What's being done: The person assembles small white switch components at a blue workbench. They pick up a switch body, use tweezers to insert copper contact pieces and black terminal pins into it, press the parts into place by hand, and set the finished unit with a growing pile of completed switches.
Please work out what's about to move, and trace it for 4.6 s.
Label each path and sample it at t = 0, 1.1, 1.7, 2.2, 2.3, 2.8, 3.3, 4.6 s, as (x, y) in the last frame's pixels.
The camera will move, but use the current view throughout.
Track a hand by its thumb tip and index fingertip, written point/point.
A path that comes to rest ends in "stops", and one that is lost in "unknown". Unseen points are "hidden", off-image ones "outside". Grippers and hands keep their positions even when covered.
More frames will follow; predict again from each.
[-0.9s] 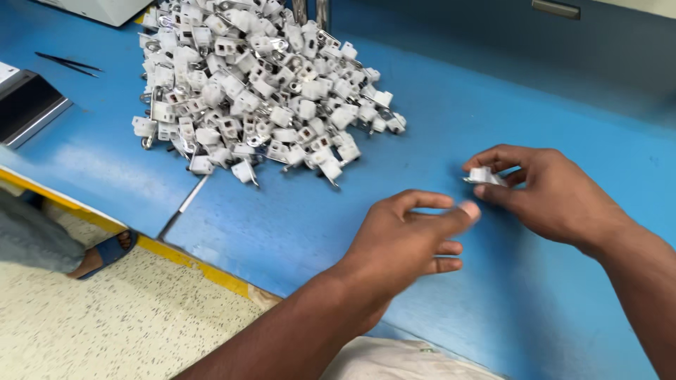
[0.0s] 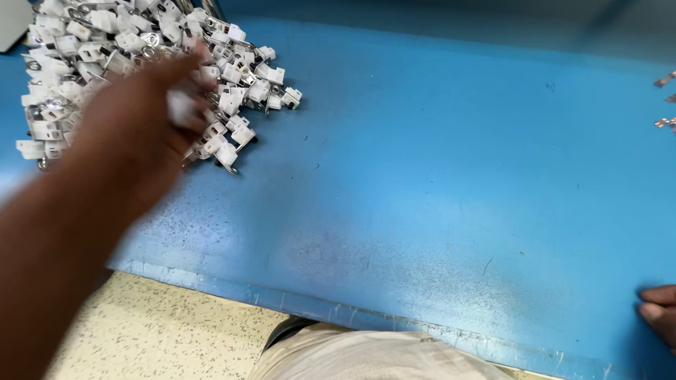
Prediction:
small black terminal pin with copper contact: hidden hidden hidden hidden hidden hidden (622, 206) (486, 265)
left hand: (188, 60)/(206, 82) (285, 116)/(286, 106) (518, 227)/(513, 227) (588, 209)/(573, 222) (585, 210)/(571, 221) (614, 211)/(592, 216) (625, 222)/(616, 224) (465, 257)/(480, 266)
right hand: (631, 290)/(644, 285) (588, 271)/(597, 264) (518, 219)/(522, 211) (639, 83)/(635, 86) (614, 80)/(614, 82) (608, 86)/(608, 86) (660, 202)/(632, 193) (504, 276)/(494, 260)

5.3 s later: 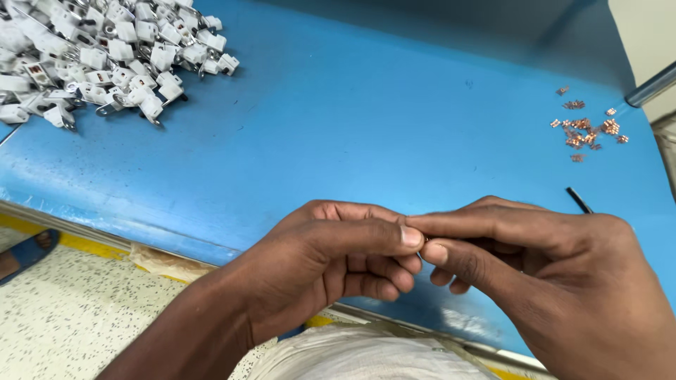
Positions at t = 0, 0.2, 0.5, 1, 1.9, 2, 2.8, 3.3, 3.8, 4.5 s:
small black terminal pin with copper contact: (423, 241) (487, 236) (563, 216) (557, 206) (470, 218) (479, 218) (449, 210) (433, 218) (450, 219) (465, 210)
left hand: (407, 228)/(415, 250) (475, 230)/(484, 245) (561, 221)/(554, 231) (555, 204)/(549, 217) (429, 231)/(417, 222) (424, 229)/(413, 222) (384, 212)/(377, 215) (406, 226)/(396, 225) (401, 196)/(399, 199) (399, 198)/(398, 198)
right hand: (442, 249)/(426, 225) (506, 246)/(491, 222) (570, 218)/(547, 198) (561, 215)/(541, 188) (484, 220)/(487, 213) (486, 225)/(493, 217) (460, 210)/(460, 197) (440, 227)/(440, 219) (455, 234)/(459, 226) (473, 218)/(476, 209)

